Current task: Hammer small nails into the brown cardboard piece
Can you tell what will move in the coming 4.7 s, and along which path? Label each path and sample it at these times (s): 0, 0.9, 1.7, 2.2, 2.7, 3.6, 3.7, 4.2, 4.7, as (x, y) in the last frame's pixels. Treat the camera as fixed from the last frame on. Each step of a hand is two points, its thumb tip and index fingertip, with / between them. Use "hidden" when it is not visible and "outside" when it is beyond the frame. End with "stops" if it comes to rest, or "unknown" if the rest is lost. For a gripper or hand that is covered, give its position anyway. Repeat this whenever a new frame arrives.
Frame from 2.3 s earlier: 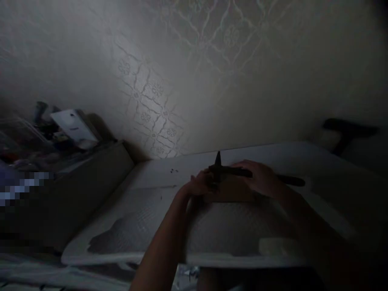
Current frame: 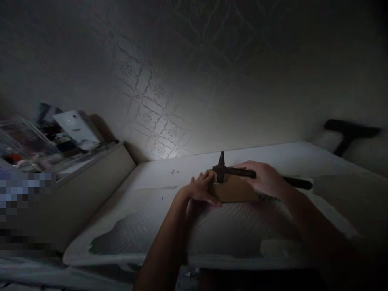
black long-handled hammer: (254, 175) (255, 173) (256, 173) (267, 169) (270, 170) (274, 178) stops
small metal nail: (178, 171) (178, 171) (178, 171) (178, 171) hidden hidden hidden hidden (223, 183)
right hand: (245, 177)/(234, 170) (245, 175)/(235, 169) (244, 175)/(235, 168) (261, 169)/(259, 162) (264, 170)/(265, 165) (239, 172)/(234, 171) (236, 172)/(232, 171) (223, 176)/(222, 176) (227, 180)/(223, 182)

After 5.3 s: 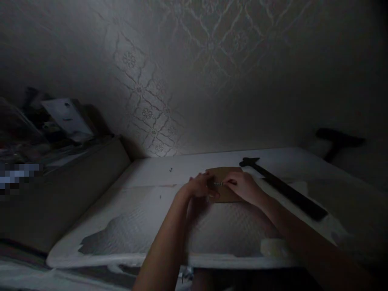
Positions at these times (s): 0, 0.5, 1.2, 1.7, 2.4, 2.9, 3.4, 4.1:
left hand: (217, 198)/(216, 180) (218, 199)/(215, 178) (218, 199)/(216, 179) (218, 199)/(216, 178) (222, 187)/(222, 182) (227, 185)/(221, 183) (229, 183)/(225, 181) (226, 180)/(225, 182)
right hand: (226, 182)/(223, 185) (227, 182)/(223, 186) (227, 183)/(225, 188) (228, 185)/(219, 180) (259, 168)/(263, 163) (258, 172)/(262, 172) (257, 171)/(260, 171) (256, 171)/(259, 170)

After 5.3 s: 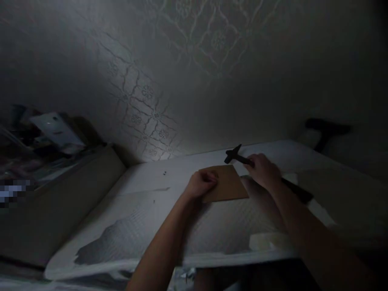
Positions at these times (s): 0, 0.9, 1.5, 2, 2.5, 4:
black long-handled hammer: (257, 166) (248, 170) stops
right hand: (245, 164)/(247, 161) (237, 172)/(229, 166) stops

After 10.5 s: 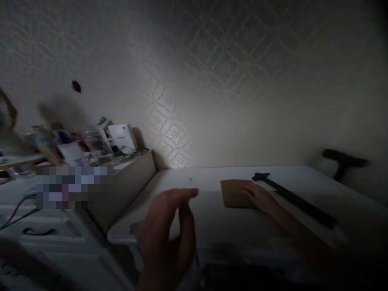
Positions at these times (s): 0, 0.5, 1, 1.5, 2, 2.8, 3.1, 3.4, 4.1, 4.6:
left hand: (186, 193)/(193, 184) (190, 181)/(189, 180) (189, 181)/(189, 183) (189, 181)/(190, 183) (192, 181)/(191, 182) (236, 187)/(236, 190) (236, 190)/(236, 193) stops
right hand: (245, 191)/(240, 187) (245, 191)/(241, 188) (246, 192)/(242, 188) (246, 192)/(242, 188) (245, 192)/(241, 188) (244, 191)/(240, 187) (244, 191)/(240, 187) (244, 191)/(240, 187) (263, 183)/(262, 178) (274, 184)/(275, 185)

